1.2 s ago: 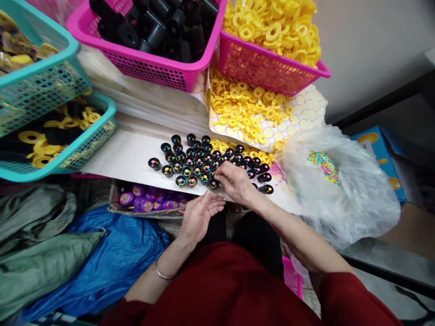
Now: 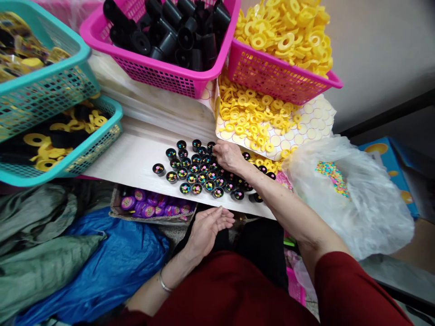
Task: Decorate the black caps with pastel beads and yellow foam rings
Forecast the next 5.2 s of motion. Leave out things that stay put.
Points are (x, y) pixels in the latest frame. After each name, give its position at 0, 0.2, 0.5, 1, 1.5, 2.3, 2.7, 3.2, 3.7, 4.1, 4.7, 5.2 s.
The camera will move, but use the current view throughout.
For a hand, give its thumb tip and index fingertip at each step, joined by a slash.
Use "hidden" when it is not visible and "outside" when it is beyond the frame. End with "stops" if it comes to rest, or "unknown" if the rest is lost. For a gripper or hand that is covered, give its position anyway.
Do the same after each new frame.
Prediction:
left hand: (224, 207)/(229, 212) (222, 206)/(229, 213) (206, 195)/(224, 199) (199, 194)/(223, 193) (212, 202)/(225, 208) (211, 204)/(220, 204) (237, 234)/(237, 236) (237, 234)/(237, 236) (236, 233)/(236, 234) (238, 233)/(236, 231) (263, 254)/(254, 253) (284, 254)/(278, 253)
right hand: (214, 152)/(213, 157) (214, 152)/(214, 156) (222, 165)/(219, 169) (219, 214)/(213, 215) (222, 219)/(217, 220) (220, 191)/(217, 194) (209, 156)/(209, 159) (206, 158)/(206, 158) (209, 155)/(208, 154) (315, 229)/(310, 229) (285, 181)/(283, 176) (288, 184)/(278, 175)

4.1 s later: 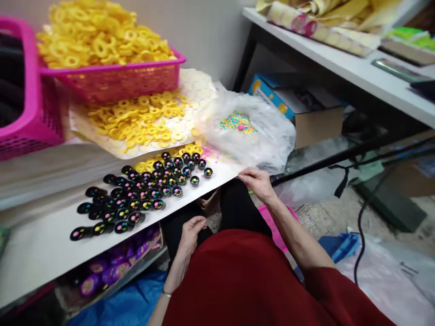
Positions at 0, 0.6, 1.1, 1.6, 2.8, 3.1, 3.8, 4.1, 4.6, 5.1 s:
left hand: (206, 220)/(206, 219) (230, 220)/(227, 223) (241, 208)/(240, 209) (237, 198)/(235, 199) (238, 185)/(236, 187) (232, 178)/(230, 178) (225, 207)/(223, 208) (212, 216)/(211, 217) (94, 217)/(94, 218) (101, 215)/(100, 216)
right hand: (241, 175)/(240, 178) (210, 155)/(209, 152) (216, 155)/(207, 154) (208, 152)/(204, 154) (213, 151)/(210, 155) (222, 165)/(221, 167) (221, 203)/(217, 209) (215, 213)/(209, 213) (229, 187)/(228, 181) (226, 190)/(225, 184)

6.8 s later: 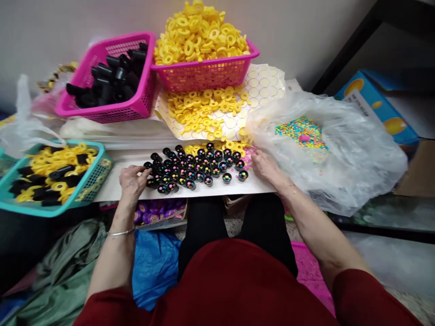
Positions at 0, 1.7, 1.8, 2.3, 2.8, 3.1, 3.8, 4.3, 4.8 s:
left hand: (149, 169)/(146, 171) outside outside (202, 184)/(215, 193) (217, 196)/(227, 203) (227, 215)/(227, 218) (196, 196)/(195, 198) (156, 165)/(156, 168) (159, 166)/(157, 168)
right hand: (253, 160)/(248, 162) (259, 220)/(258, 217) (255, 222)/(255, 218) (245, 210)/(242, 212) (224, 208)/(220, 213) (227, 215)/(228, 223) (256, 186)/(252, 180) (257, 172)/(251, 168) (260, 171)/(257, 171)

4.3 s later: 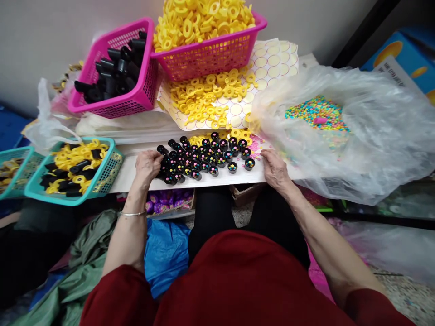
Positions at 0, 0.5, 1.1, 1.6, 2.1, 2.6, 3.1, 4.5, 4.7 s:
left hand: (162, 156)/(162, 159) (165, 157)/(164, 160) (167, 158)/(165, 161) (165, 155)/(165, 159) (239, 192)/(243, 191) (255, 199)/(258, 196) (244, 207)/(249, 210) (174, 155)/(173, 152) (174, 155)/(173, 152)
right hand: (265, 159)/(258, 155) (268, 158)/(265, 158) (263, 157)/(261, 159) (260, 158)/(256, 161) (262, 161)/(258, 164) (254, 193)/(256, 194) (243, 204)/(244, 207) (249, 199)/(250, 200) (250, 197)/(251, 199)

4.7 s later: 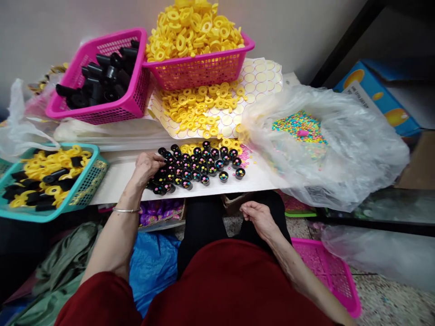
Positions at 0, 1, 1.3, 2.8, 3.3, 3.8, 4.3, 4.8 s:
right hand: (241, 208)/(241, 210) (242, 157)/(241, 155) (246, 156)/(244, 154) (255, 201)/(249, 202) (241, 218)/(238, 217) (234, 217)/(231, 216) (225, 220)/(220, 222) (229, 210)/(230, 216)

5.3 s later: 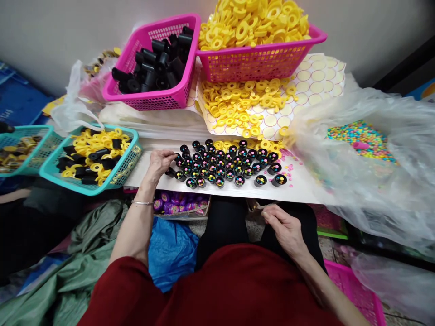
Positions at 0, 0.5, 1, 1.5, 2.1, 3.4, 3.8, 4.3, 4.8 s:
left hand: (177, 155)/(177, 156) (177, 157)/(178, 157) (175, 153)/(174, 154) (215, 176)/(242, 185) (271, 208)/(273, 210) (185, 151)/(184, 151) (186, 151)/(184, 151) (186, 152)/(186, 153) (184, 146)/(183, 147)
right hand: (264, 213)/(263, 220) (263, 212)/(262, 219) (264, 212)/(264, 220) (245, 207)/(242, 204) (272, 215)/(264, 212) (273, 217)/(273, 224) stops

